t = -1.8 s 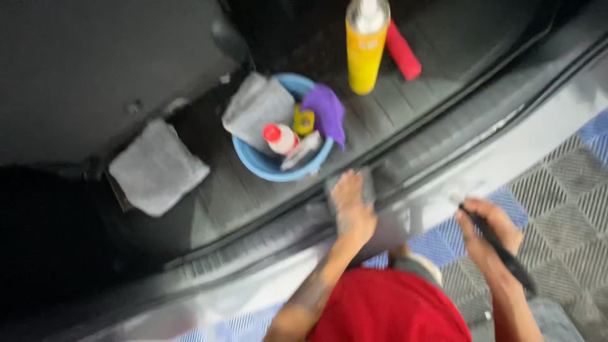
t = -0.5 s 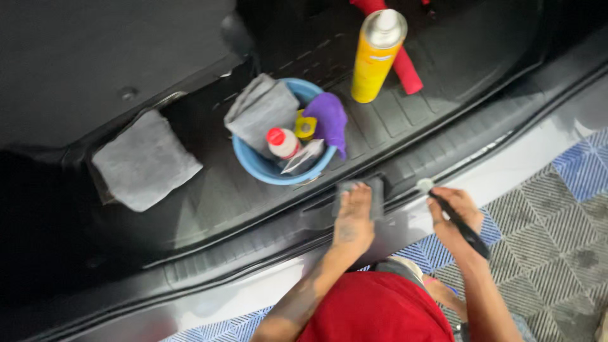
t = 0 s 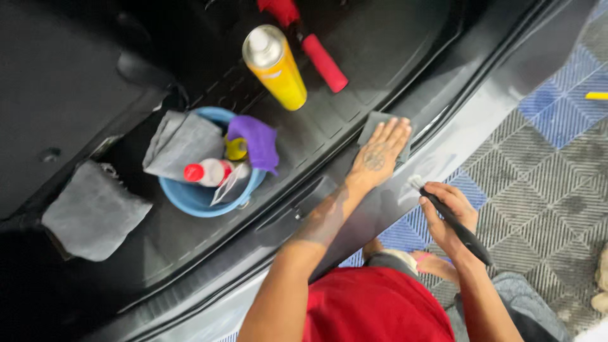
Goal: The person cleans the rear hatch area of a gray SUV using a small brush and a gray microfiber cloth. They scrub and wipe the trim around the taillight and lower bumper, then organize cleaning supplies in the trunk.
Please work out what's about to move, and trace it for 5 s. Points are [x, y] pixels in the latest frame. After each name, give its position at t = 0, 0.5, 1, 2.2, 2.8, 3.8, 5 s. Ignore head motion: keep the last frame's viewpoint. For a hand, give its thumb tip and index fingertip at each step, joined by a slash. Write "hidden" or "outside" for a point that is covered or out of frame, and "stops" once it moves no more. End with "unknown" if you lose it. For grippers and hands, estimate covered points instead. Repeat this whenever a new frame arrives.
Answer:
gray microfiber cloth: [385, 136] [342, 191] [331, 203] [372, 181] [381, 182] [364, 171] [378, 151]
black detailing brush with white bristles: [452, 220] [447, 204] [433, 214] [395, 234] [401, 233] [402, 232] [492, 127]
left hand: [395, 153]/[415, 123] [350, 208]/[362, 182] [337, 228]/[348, 196] [395, 184]/[399, 165] [394, 176]/[404, 166] [375, 191]/[391, 167] [373, 156]/[367, 130]
right hand: [422, 199]/[427, 188] [420, 186]/[424, 176] [412, 200]/[416, 190] [388, 232]/[386, 212] [394, 232]/[394, 212] [393, 227]/[395, 211] [464, 109]/[469, 100]

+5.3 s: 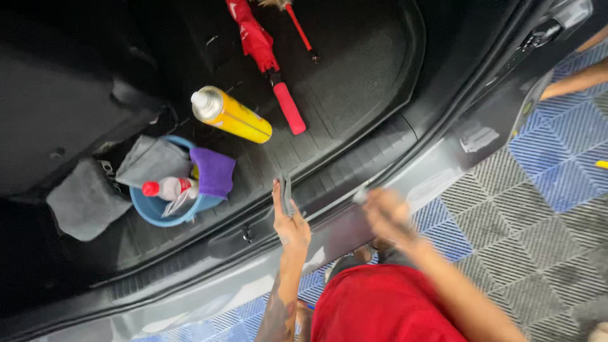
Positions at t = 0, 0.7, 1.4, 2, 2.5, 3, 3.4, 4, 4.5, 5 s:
gray microfiber cloth: [286, 197] [335, 208] [450, 112] [406, 158] [432, 196] [417, 188] [403, 166] [444, 103] [442, 140] [438, 106]
black detailing brush with white bristles: [388, 217] [428, 164] [579, 143] [521, 128] [484, 109] [474, 115] [488, 114] [606, 123] [591, 129] [591, 115]
left hand: [296, 200]/[281, 181] [351, 223]/[341, 193] [462, 127]/[468, 89] [413, 163]/[410, 139] [422, 187]/[411, 180] [417, 178]/[413, 171] [402, 163]/[407, 165] [466, 110]/[452, 84] [454, 146]/[432, 131] [454, 116]/[450, 83]
right hand: [367, 187]/[368, 182] [414, 160]/[404, 146] [536, 123]/[537, 108] [494, 113]/[494, 99] [461, 107]/[452, 97] [459, 103]/[442, 96] [464, 107]/[460, 95] [554, 115]/[555, 101] [538, 129]/[537, 115] [542, 107]/[542, 94]

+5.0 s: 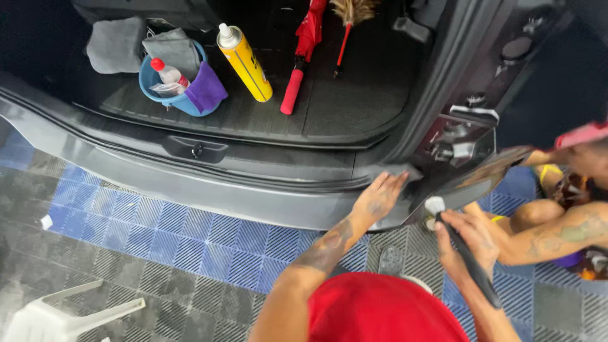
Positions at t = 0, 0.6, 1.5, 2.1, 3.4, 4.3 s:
gray microfiber cloth: [391, 177] [322, 234] [313, 207] [384, 205] [378, 196] [374, 200]
black detailing brush with white bristles: [463, 251] [377, 215] [433, 247] [443, 251] [415, 204] [434, 194]
left hand: [397, 193]/[410, 167] [321, 234]/[322, 223] [324, 216]/[310, 193] [389, 197]/[392, 206] [374, 201]/[379, 195] [367, 209]/[378, 201]
right hand: [441, 223]/[446, 214] [365, 210]/[361, 193] [410, 230]/[411, 222] [418, 234]/[419, 226] [410, 184]/[415, 164] [430, 171]/[435, 160]

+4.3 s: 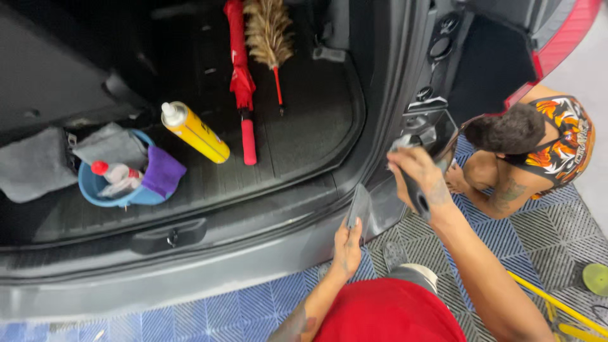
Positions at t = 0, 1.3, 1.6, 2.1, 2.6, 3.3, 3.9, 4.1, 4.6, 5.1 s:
gray microfiber cloth: [359, 209] [393, 168] [395, 154] [370, 202] [371, 204] [368, 196] [379, 139] [377, 164] [353, 188] [353, 178]
black detailing brush with white bristles: [411, 182] [510, 202] [522, 224] [428, 172] [422, 173] [434, 176] [491, 206] [487, 207] [418, 164] [433, 195]
left hand: [357, 220]/[362, 209] [394, 199]/[395, 163] [400, 179]/[406, 146] [353, 209]/[359, 197] [365, 210]/[365, 197] [359, 202]/[363, 187] [383, 161]/[397, 134] [380, 186]/[387, 157] [344, 196]/[351, 183] [348, 186]/[355, 172]
right hand: [398, 165]/[399, 154] [465, 179]/[464, 169] [475, 197]/[477, 190] [406, 155]/[406, 146] [401, 144]/[402, 137] [399, 147]/[402, 140] [454, 174]/[456, 168] [448, 176]/[450, 171] [397, 140]/[401, 132] [390, 172]/[398, 162]

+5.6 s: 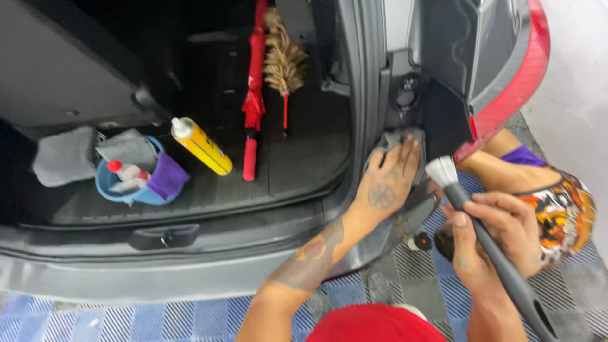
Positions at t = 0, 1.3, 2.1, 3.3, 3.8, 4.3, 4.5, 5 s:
gray microfiber cloth: [397, 152] [387, 173] [319, 116] [368, 189] [385, 64] [368, 155] [392, 151] [408, 108]
black detailing brush with white bristles: [489, 247] [470, 200] [410, 130] [442, 213] [514, 243] [473, 250] [483, 251] [530, 241]
left hand: [406, 172]/[414, 142] [396, 185]/[399, 168] [317, 126]/[304, 98] [354, 175]/[363, 163] [404, 89]/[406, 46] [393, 174]/[391, 144] [405, 167]/[397, 139] [422, 120]/[408, 81]
right hand: [456, 208]/[470, 203] [436, 168]/[454, 165] [394, 115]/[402, 108] [405, 180]/[411, 172] [476, 213]/[483, 210] [441, 219]/[447, 215] [452, 223]/[459, 217] [521, 231]/[521, 224]

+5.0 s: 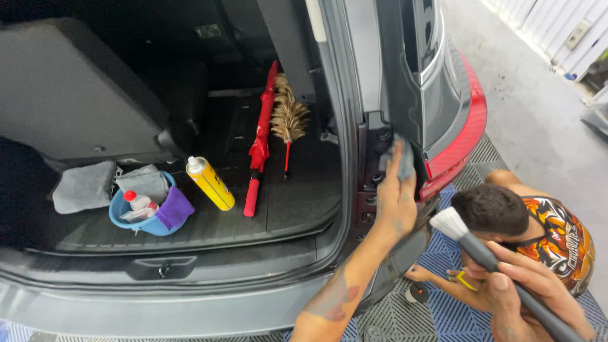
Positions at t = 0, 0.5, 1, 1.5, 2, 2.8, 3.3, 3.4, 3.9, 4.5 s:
gray microfiber cloth: [398, 160] [408, 185] [390, 197] [387, 196] [413, 148] [341, 229] [338, 122] [336, 127] [333, 174] [363, 276]
black detailing brush with white bristles: [508, 280] [495, 194] [384, 138] [380, 122] [526, 120] [393, 130] [495, 198] [494, 207] [476, 231] [381, 204]
left hand: [411, 171]/[397, 138] [411, 204]/[410, 180] [378, 197]/[391, 180] [380, 197]/[394, 189] [423, 167]/[415, 135] [329, 231]/[337, 214] [351, 156]/[359, 124] [351, 160]/[358, 130] [347, 201]/[350, 175] [354, 274]/[353, 259]
right hand: [499, 270]/[500, 264] [455, 183]/[461, 168] [397, 146]/[394, 128] [387, 137]/[385, 118] [475, 131]/[491, 116] [365, 131]/[375, 127] [446, 179]/[465, 171] [453, 189]/[472, 182] [439, 211]/[458, 204] [371, 202]/[377, 190]

